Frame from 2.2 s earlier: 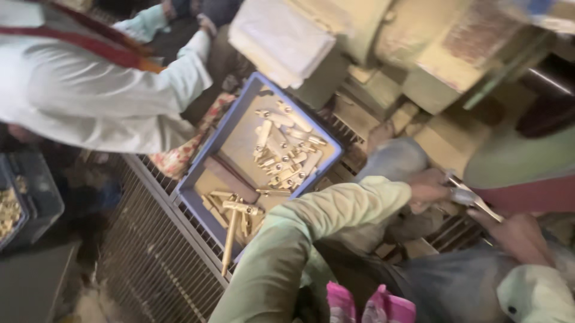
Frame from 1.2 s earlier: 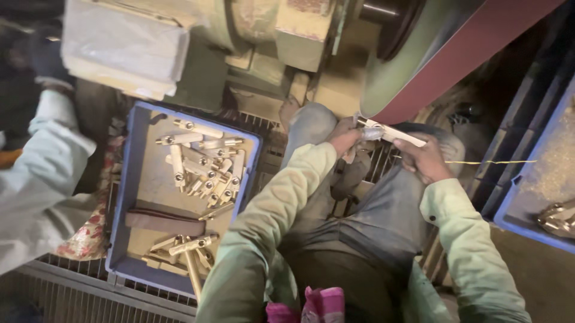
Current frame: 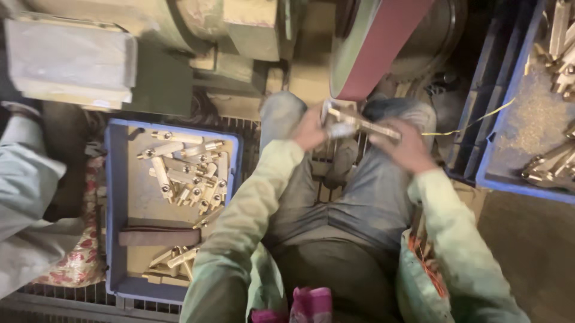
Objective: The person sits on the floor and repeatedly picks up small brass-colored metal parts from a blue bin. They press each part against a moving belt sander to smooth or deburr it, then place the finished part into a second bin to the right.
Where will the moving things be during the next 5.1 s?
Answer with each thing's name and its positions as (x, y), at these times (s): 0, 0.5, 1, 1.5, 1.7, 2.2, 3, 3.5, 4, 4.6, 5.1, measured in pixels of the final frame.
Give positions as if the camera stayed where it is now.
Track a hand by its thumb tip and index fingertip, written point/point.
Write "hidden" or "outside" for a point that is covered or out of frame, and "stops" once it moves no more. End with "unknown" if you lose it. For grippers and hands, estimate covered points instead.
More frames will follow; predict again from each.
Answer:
brass faucet handle: (363, 123) (362, 124) (366, 111) (359, 108) (364, 110) (352, 130) (331, 106) (329, 105) (335, 141) (326, 105) (329, 103)
left hand: (346, 131)/(342, 116) (331, 128)/(340, 120) (341, 121)/(343, 107) (339, 114)/(340, 108) (341, 117)/(341, 109) (341, 148)/(337, 127) (312, 117)/(318, 98) (315, 115)/(316, 103) (314, 153)/(312, 143) (307, 116)/(311, 110) (312, 112)/(319, 101)
right hand: (373, 134)/(378, 122) (368, 135)/(374, 128) (371, 119)/(372, 116) (363, 113)/(362, 109) (369, 114)/(367, 112) (364, 140)/(362, 127) (341, 108)/(339, 105) (339, 108)/(336, 104) (361, 149)/(362, 131) (338, 107)/(332, 107) (344, 103)/(339, 104)

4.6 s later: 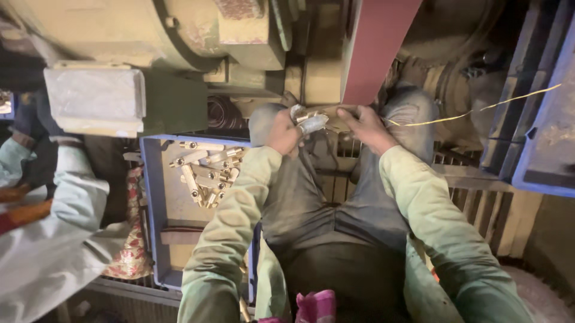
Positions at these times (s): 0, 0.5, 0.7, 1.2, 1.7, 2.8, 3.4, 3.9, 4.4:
brass faucet handle: (327, 112) (331, 110) (335, 110) (329, 108) (219, 156) hidden hidden hidden hidden
brass faucet handle: hidden hidden hidden hidden hidden (376, 163) (359, 118) (365, 114) (356, 118)
left hand: (306, 127)/(311, 120) (311, 122)/(318, 109) (316, 121)/(323, 108) (311, 120)/(313, 115) (215, 180)/(229, 176) (354, 171)/(359, 153) (338, 130)/(343, 120) (338, 126)/(345, 122) (347, 127)/(341, 110)
right hand: (341, 113)/(337, 111) (349, 108)/(344, 108) (352, 106)/(348, 104) (343, 107)/(339, 106) outside (388, 178)/(391, 160) (366, 121)/(380, 115) (365, 126)/(366, 114) (376, 119)/(378, 112)

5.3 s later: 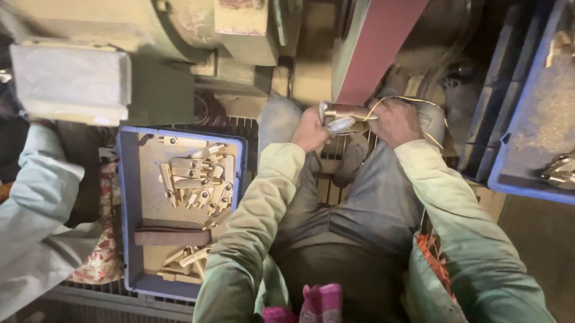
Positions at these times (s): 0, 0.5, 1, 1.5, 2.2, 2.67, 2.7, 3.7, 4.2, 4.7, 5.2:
brass faucet handle: (352, 112) (370, 116) (368, 112) (372, 110) (369, 129) (371, 113) (371, 113) (371, 129) (331, 106) stops
left hand: (338, 124)/(343, 113) (336, 123)/(343, 116) (342, 120)/(341, 113) (346, 115)/(346, 110) (340, 134)/(339, 122) (343, 120)/(346, 109) (341, 120)/(346, 107) (350, 138)/(343, 119) (312, 119)/(315, 106) (318, 114)/(322, 95) (312, 117)/(310, 99)
right hand: (371, 116)/(371, 102) (377, 126)/(381, 126) (370, 119)/(367, 112) (375, 113)/(374, 112) (383, 150)/(389, 135) (377, 121)/(380, 122) (376, 121)/(379, 122) (382, 140)/(385, 126) (340, 112)/(335, 108) (347, 107)/(345, 103) (341, 106)/(338, 103)

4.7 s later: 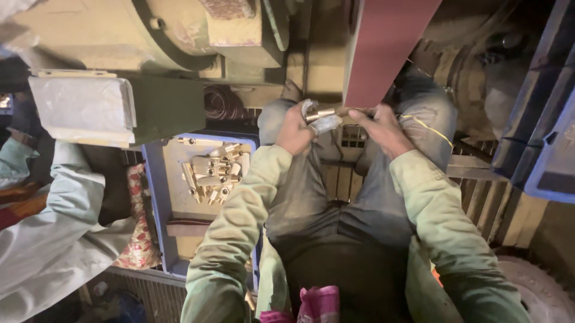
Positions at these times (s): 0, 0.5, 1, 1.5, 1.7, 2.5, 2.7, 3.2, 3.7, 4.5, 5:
brass faucet handle: (336, 111) (333, 111) (345, 145) (331, 111) (331, 110) (336, 107) (333, 107) (243, 138) hidden hidden hidden
brass faucet handle: hidden hidden hidden hidden hidden hidden hidden hidden hidden (483, 159) (364, 149)
left hand: (318, 125)/(321, 104) (313, 128)/(311, 108) (316, 160)/(318, 149) (312, 129)/(316, 118) (320, 122)/(317, 114) (323, 121)/(327, 105) (319, 117)/(320, 106) (229, 162)/(242, 160) (247, 181)/(251, 181) (352, 189)/(352, 159) (344, 162)/(345, 151)
right hand: (352, 114)/(350, 109) (345, 113)/(343, 108) (368, 154)/(370, 138) (347, 113)/(344, 111) (349, 110)/(344, 109) (358, 108)/(354, 105) (352, 106)/(348, 104) (553, 106)/(551, 107) outside (529, 193)/(514, 188) (386, 156)/(390, 147)

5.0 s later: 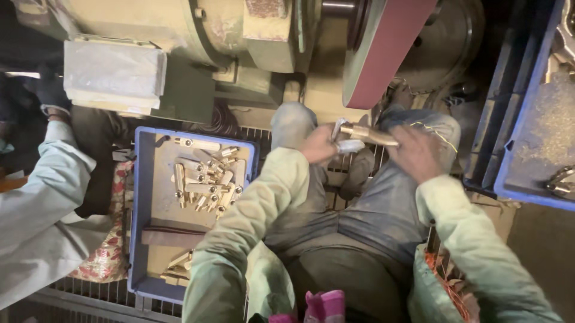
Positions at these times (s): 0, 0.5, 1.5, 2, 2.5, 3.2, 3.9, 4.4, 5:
brass faucet handle: (369, 135) (367, 117) (365, 119) (366, 120) (370, 119) (379, 130) (379, 118) (379, 117) (379, 158)
left hand: (351, 145)/(351, 137) (356, 122)/(357, 124) (345, 131)/(350, 119) (352, 129)/(352, 126) (347, 126)/(352, 126) (345, 137)/(351, 130) (352, 126)/(354, 120) (353, 126)/(355, 121) (356, 164)/(357, 141)
right hand: (388, 141)/(392, 133) (379, 119)/(386, 117) (387, 122)/(390, 119) (380, 121)/(381, 114) (378, 118)/(380, 107) (386, 146)/(388, 137) (383, 120)/(378, 120) (383, 121)/(381, 117) (391, 172)/(396, 154)

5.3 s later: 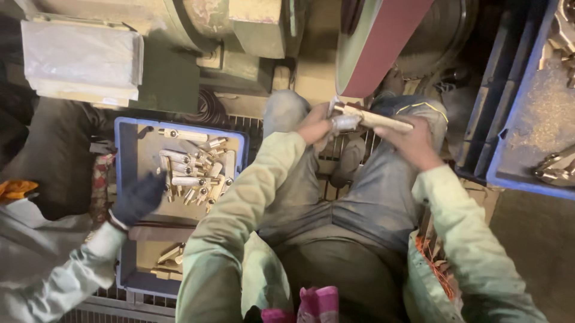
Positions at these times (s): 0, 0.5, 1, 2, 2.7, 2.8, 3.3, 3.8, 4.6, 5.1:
brass faucet handle: (373, 118) (371, 109) (376, 115) (374, 108) (371, 104) (372, 102) (354, 131) (336, 103) (332, 103) (340, 132)
left hand: (340, 122)/(347, 110) (343, 112)/(346, 108) (349, 121)/(346, 112) (348, 118)/(350, 110) (345, 113)/(347, 104) (347, 111)/(350, 103) (340, 146)/(338, 129) (314, 114)/(319, 102) (312, 114)/(317, 100) (315, 140)/(319, 134)
right hand: (377, 131)/(385, 129) (372, 110)/(371, 105) (386, 127)/(395, 112) (379, 116)/(378, 114) (376, 109)/(372, 105) (377, 107)/(374, 106) (370, 139)/(370, 130) (345, 104)/(341, 100) (343, 106)/(343, 104) (361, 141)/(369, 118)

